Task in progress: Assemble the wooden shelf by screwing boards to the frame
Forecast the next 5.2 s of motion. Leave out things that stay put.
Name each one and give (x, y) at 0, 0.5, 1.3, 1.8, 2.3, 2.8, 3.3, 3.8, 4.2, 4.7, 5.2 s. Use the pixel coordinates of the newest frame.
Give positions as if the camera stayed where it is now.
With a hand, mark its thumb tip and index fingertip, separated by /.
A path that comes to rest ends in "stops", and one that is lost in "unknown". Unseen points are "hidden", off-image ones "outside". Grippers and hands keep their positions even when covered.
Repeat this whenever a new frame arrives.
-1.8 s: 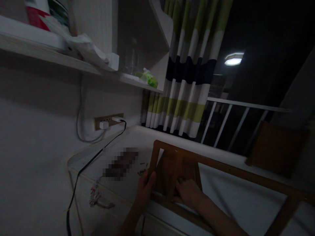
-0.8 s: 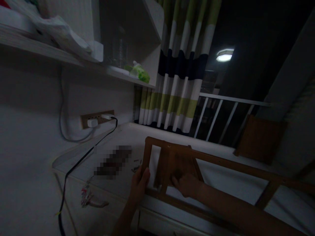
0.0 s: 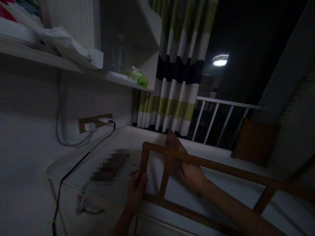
wooden ladder-shaped shelf frame: (216, 166) (223, 168) (225, 169) (234, 173) (233, 172) (235, 171) (261, 178) (212, 164) (207, 164) (205, 164) (205, 164)
wooden shelf board: (177, 151) (182, 150) (180, 149) (182, 136) (180, 141) (181, 143) (182, 143) (176, 135) (174, 136) (172, 171) (170, 175)
left hand: (145, 174)/(145, 182) (156, 177)/(152, 184) (161, 178)/(156, 177) (190, 177)/(193, 148) (189, 169)/(183, 155) (190, 167)/(180, 155) (188, 166)/(180, 155) (190, 168)/(181, 153) (188, 171)/(185, 150) (185, 165)/(182, 151) (186, 164)/(181, 151)
right hand: (181, 169)/(178, 150) (177, 176)/(178, 161) (176, 178)/(175, 162) (177, 179)/(172, 168) (176, 178)/(172, 173) (181, 183)/(175, 173) (204, 151)/(197, 151) (172, 137)/(173, 133) (175, 139)/(172, 140) stops

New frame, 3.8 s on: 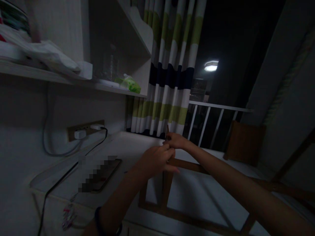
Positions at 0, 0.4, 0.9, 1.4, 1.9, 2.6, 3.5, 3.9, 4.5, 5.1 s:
wooden shelf board: (166, 141) (165, 142) (163, 178) (162, 181) (163, 181) (162, 183) (167, 168) (167, 167) (169, 160) (170, 152)
left hand: (179, 174)/(171, 159) (176, 177)/(174, 156) (174, 171)/(172, 156) (175, 170)/(170, 157) (175, 167)/(173, 158) (174, 169)/(173, 158) (132, 193)/(131, 191) (131, 192)/(132, 194) (166, 179)/(165, 179) (168, 168)/(169, 167)
right hand: (163, 143)/(165, 138) (166, 145)/(164, 146) (166, 144)/(164, 146) (166, 144)/(165, 147) (168, 143)/(169, 147) (168, 146)/(170, 149) stops

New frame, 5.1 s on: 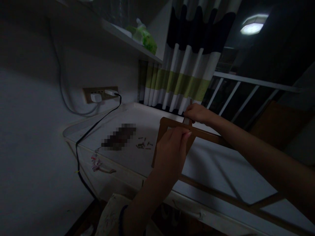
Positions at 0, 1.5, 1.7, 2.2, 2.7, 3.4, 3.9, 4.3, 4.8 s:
wooden shelf board: (187, 123) (186, 124) (187, 124) (186, 124) (181, 139) stops
left hand: (188, 135)/(189, 135) (188, 131)/(193, 124) stops

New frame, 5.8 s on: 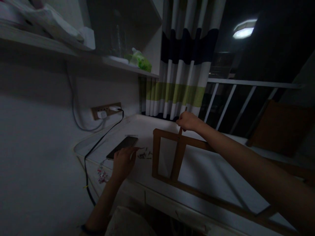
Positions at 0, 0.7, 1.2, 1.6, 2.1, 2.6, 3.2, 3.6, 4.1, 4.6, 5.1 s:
small metal screw: (142, 148) (149, 169) (156, 190) (170, 186) hidden hidden hidden hidden hidden hidden hidden
left hand: (135, 153)/(139, 149) (136, 159)/(135, 160) (150, 192)/(152, 192) (168, 192)/(170, 192) (169, 192)/(171, 194) (168, 190)/(170, 194) (168, 186)/(167, 177) (170, 185)/(167, 182) (169, 184)/(169, 181) (165, 186)/(168, 185) (167, 186)/(169, 187)

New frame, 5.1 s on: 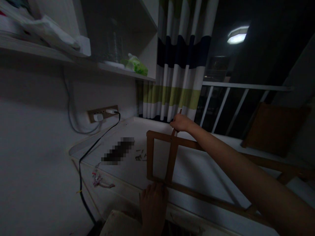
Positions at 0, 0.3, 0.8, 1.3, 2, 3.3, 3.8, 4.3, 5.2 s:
wooden shelf board: (173, 141) (173, 141) (173, 140) (173, 139) (174, 135) (172, 135) (173, 134) (173, 133) (174, 148)
small metal screw: hidden hidden (160, 188) (135, 169) (172, 142) hidden hidden hidden hidden
left hand: (161, 188)/(163, 189) (162, 187)/(163, 188) (157, 193)/(158, 195) (134, 171)/(132, 173) (172, 151)/(169, 145) (171, 141)/(167, 142) (168, 139)/(166, 146) (170, 141)/(168, 148) (133, 169)/(137, 168)
right hand: (172, 124)/(173, 126) (172, 125)/(173, 126) (173, 125)/(173, 126) (172, 124)/(173, 126) (172, 124)/(173, 126) (169, 124)/(173, 124) (168, 124)/(173, 124) (169, 124)/(173, 125) (177, 127)/(180, 125)

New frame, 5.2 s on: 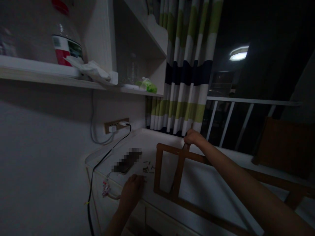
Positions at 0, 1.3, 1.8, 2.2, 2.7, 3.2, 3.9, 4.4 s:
wooden ladder-shaped shelf frame: (209, 161) (215, 163) (216, 162) (217, 164) (212, 163) (217, 164) (214, 164) (208, 162)
wooden shelf board: (181, 161) hidden hidden (194, 158) (179, 147) (182, 149) (177, 146) (179, 168)
left hand: (142, 180)/(145, 179) (185, 156)/(175, 153) (185, 160)/(180, 148) (185, 162)/(186, 144) (185, 162)/(182, 152) (184, 162)/(185, 150) (187, 163)/(185, 152) (190, 163)/(185, 151)

